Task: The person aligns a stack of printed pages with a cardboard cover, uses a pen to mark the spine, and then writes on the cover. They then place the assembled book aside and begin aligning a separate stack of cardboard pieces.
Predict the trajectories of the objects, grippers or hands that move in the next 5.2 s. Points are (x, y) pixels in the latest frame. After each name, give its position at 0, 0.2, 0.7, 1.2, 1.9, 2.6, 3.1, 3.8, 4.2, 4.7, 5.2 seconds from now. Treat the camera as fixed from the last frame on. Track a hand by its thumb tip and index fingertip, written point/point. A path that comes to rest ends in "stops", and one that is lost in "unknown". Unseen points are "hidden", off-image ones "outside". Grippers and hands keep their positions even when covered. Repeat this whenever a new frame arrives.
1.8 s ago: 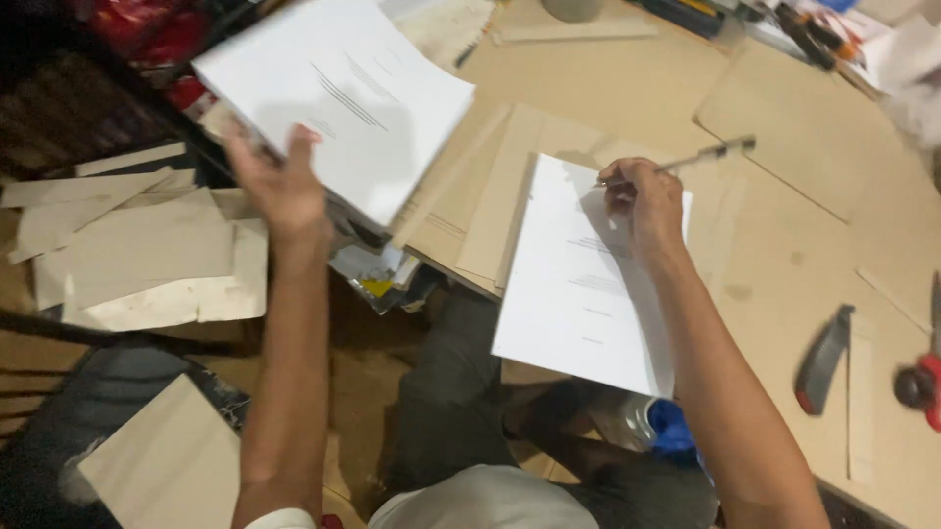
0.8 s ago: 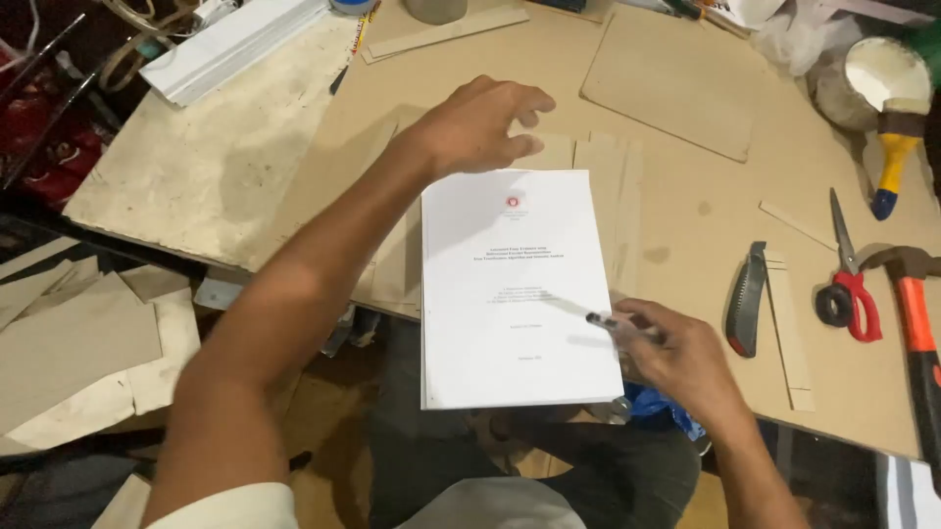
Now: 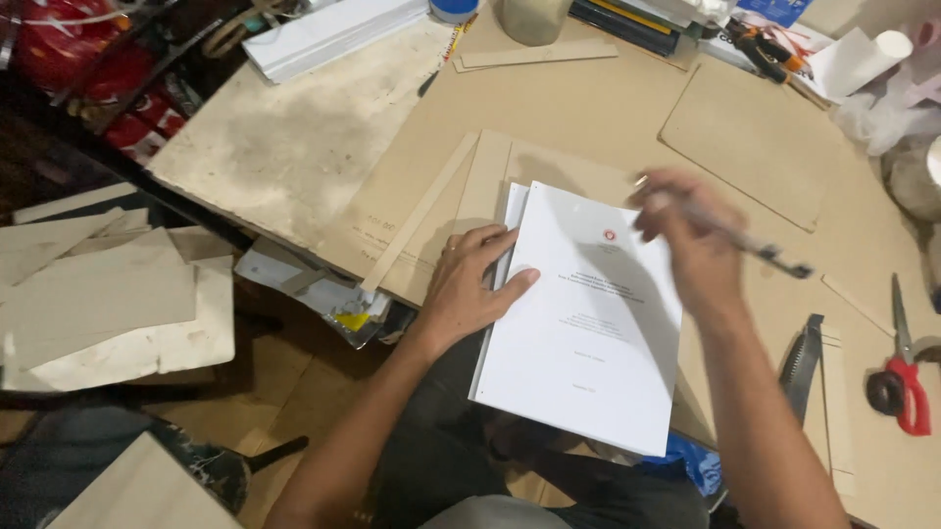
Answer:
stack of printed pages with red logo: (584, 316) (581, 318) (584, 317) (584, 317) (584, 317) (608, 352) (582, 304) (544, 288) (547, 269) (583, 276) (584, 258)
stack of printed white pages: (512, 220) (512, 220) (512, 220) (512, 220) (512, 220) (512, 220) (496, 294) (479, 250) (606, 134) (613, 208) (621, 168)
ballpoint pen: (728, 235) (652, 213) (604, 194) (603, 196) (737, 203) (702, 221) stops
left hand: (534, 277)/(519, 233) (533, 277)/(520, 231) (526, 266)/(530, 235) (526, 264)/(531, 238) (493, 415)/(476, 335) (476, 419)/(466, 382) (542, 428)/(543, 390) (517, 345)/(485, 298) (510, 298)/(491, 238) (500, 269)/(489, 200) (529, 252)/(501, 191)
right hand: (649, 194)/(646, 176) (578, 218)/(569, 212) (543, 218)/(536, 217) (538, 215)/(531, 216) (726, 226)/(749, 259) (682, 345)/(662, 341) (650, 301)/(638, 302) (616, 210)/(623, 200) (644, 203)/(612, 210) (686, 296)/(695, 264) (680, 305)/(702, 296)

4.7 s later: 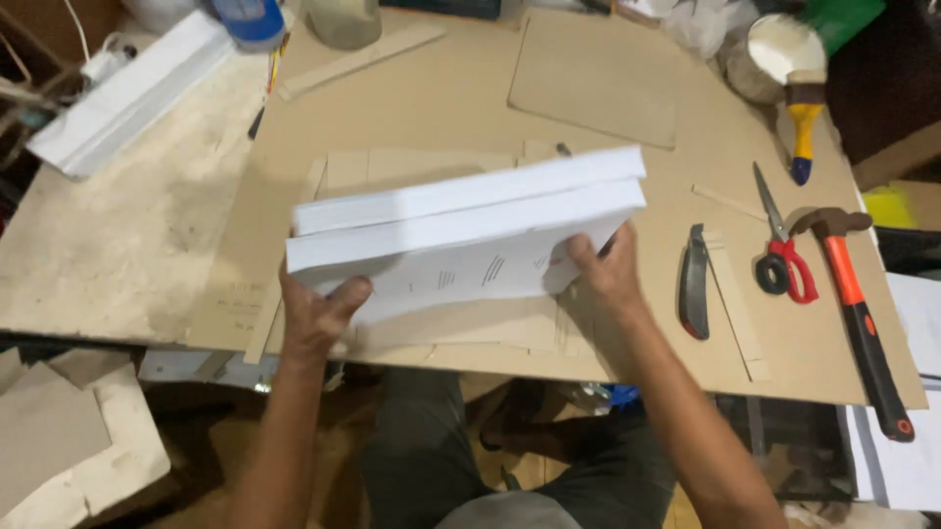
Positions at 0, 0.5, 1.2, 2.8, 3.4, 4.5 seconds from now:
stack of printed pages with red logo: (468, 264) (462, 248) outside hidden outside outside
stack of printed white pages: (468, 191) (459, 150) hidden hidden hidden hidden
left hand: (371, 292)/(334, 227) (397, 263)/(342, 214) (831, 504)/(780, 425) (457, 433)/(441, 401) (500, 383)/(498, 374) (482, 341)/(456, 277)
right hand: (559, 256)/(566, 217) (553, 268)/(573, 250) outside (872, 477)/(865, 470) (663, 458)/(633, 461) (597, 248)/(603, 231)

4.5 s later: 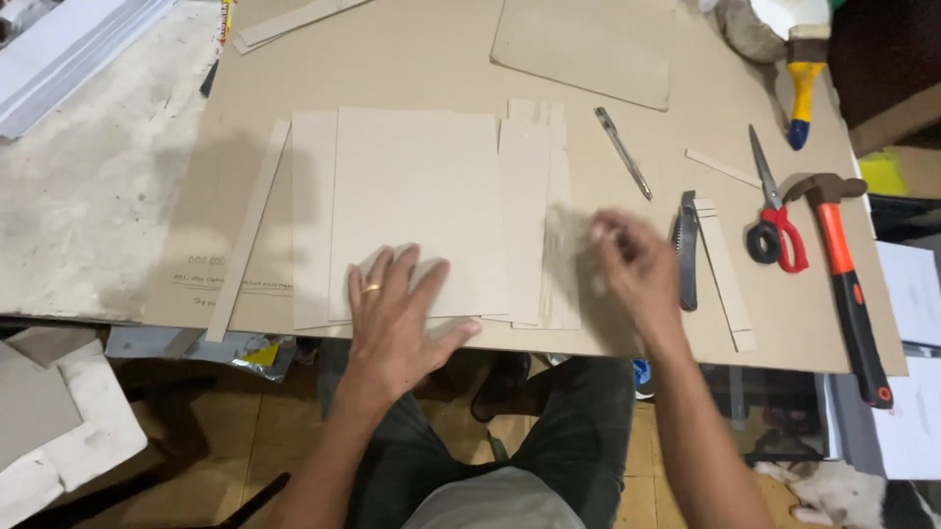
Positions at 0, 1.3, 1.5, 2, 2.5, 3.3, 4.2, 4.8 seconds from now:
large cardboard cover board: (418, 213) (385, 184) (386, 187) (385, 205) (375, 205) (347, 201) (359, 196) (435, 190)
large cardboard cover board: (313, 217) (503, 177) (476, 219) (414, 311) (424, 310) (430, 311) (429, 318) (339, 204)
narrow rectangular cardboard panel: (525, 220) (508, 226) (529, 210) (539, 217) (556, 215) stops
small cardboard strip with black lines: (725, 275) (725, 275) (725, 275) (725, 275) (725, 275) (720, 256) (699, 271) (666, 297)
gray utility knife: (685, 250) (685, 250) (685, 250) (685, 250) (685, 250) (685, 250) (698, 226) (723, 235)
left hand: (471, 328)/(442, 261) (379, 272)/(287, 211) (353, 245)/(295, 207) (356, 246)/(294, 217) (350, 246)/(295, 218) (352, 245)/(295, 217) (343, 251)/(290, 209) (414, 241)/(360, 197)
right hand: (591, 229)/(597, 210) (508, 270)/(532, 220) (568, 250)/(581, 217) (558, 252)/(571, 235) (568, 280)/(580, 261) (718, 265)/(739, 253) (673, 268)/(695, 232) (637, 304)/(636, 268)

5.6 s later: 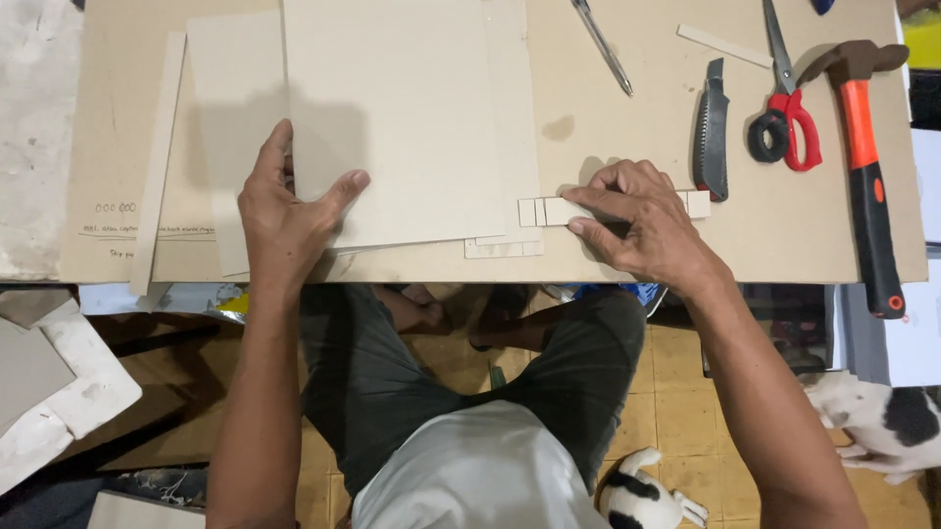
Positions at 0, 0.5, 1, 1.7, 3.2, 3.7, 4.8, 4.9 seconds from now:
left hand: (362, 176)/(279, 128) (361, 176)/(281, 127) (361, 175)/(280, 127) (360, 176)/(281, 127) (368, 180)/(289, 130) (372, 181)/(290, 129) (373, 178)/(314, 132) (373, 178)/(314, 132)

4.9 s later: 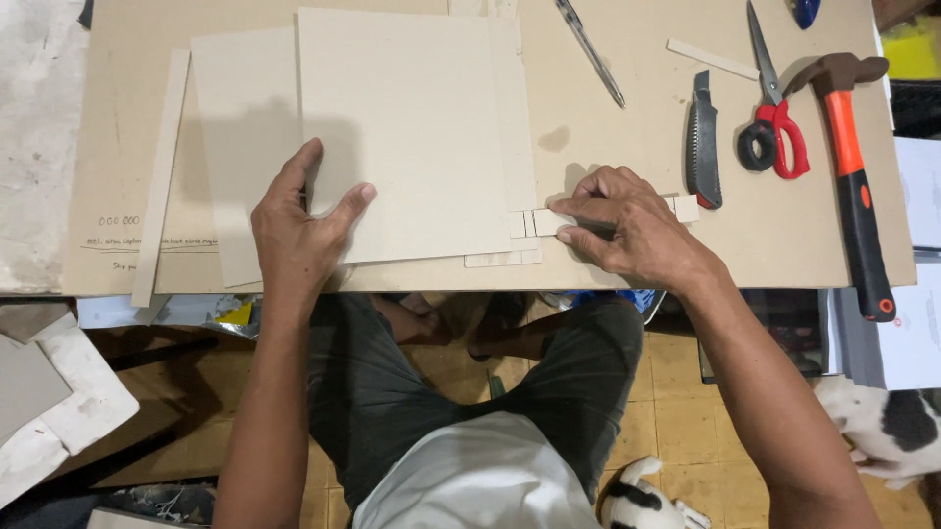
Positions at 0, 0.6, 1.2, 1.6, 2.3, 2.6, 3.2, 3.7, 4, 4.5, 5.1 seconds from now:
small cardboard strip with black lines: (604, 216) (603, 215) (603, 217) (603, 215) (629, 82) (593, 24) (579, 31) stops
left hand: (374, 188)/(316, 143) (374, 189)/(314, 143) (403, 219)/(315, 141) (421, 232)/(318, 140) (484, 241)/(486, 136) (487, 221)/(499, 105) (491, 235)/(502, 104) stops
right hand: (563, 237)/(555, 211) (564, 236)/(554, 211) (564, 236)/(552, 211) (562, 236)/(550, 211) (590, 102)/(573, 77) (553, 40)/(541, 21) (541, 51)/(531, 25) (540, 51)/(531, 22) (540, 51)/(531, 20) (541, 51)/(532, 22) (542, 57)/(533, 31)

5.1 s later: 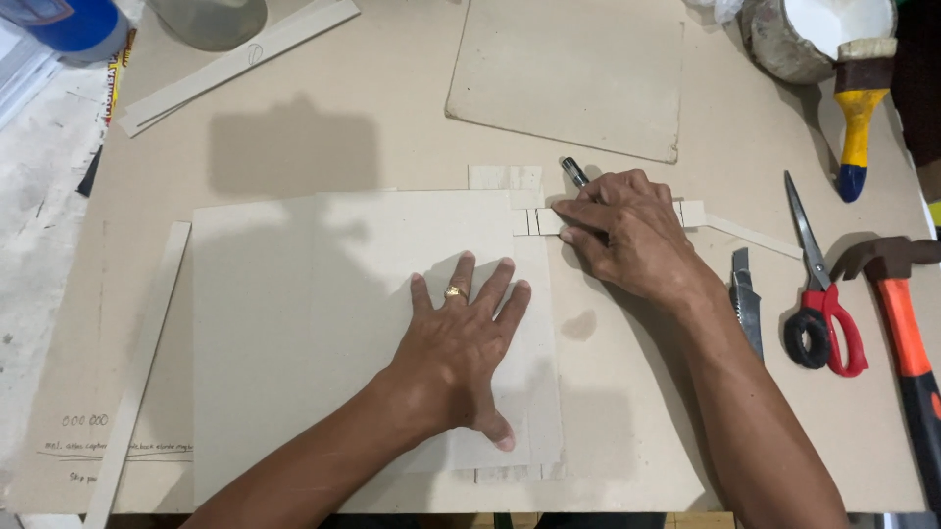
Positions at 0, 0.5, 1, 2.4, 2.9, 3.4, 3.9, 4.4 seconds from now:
small cardboard strip with black lines: (607, 217) (607, 219) (606, 218) (551, 211) (617, 231) (611, 221) (608, 223) (609, 213)
right hand: (564, 237)/(555, 207) (562, 238)/(553, 206) (563, 239)/(553, 207) (514, 220)/(512, 171) (558, 235)/(544, 196) (553, 240)/(541, 213) (552, 240)/(540, 212) (564, 223)/(552, 193)

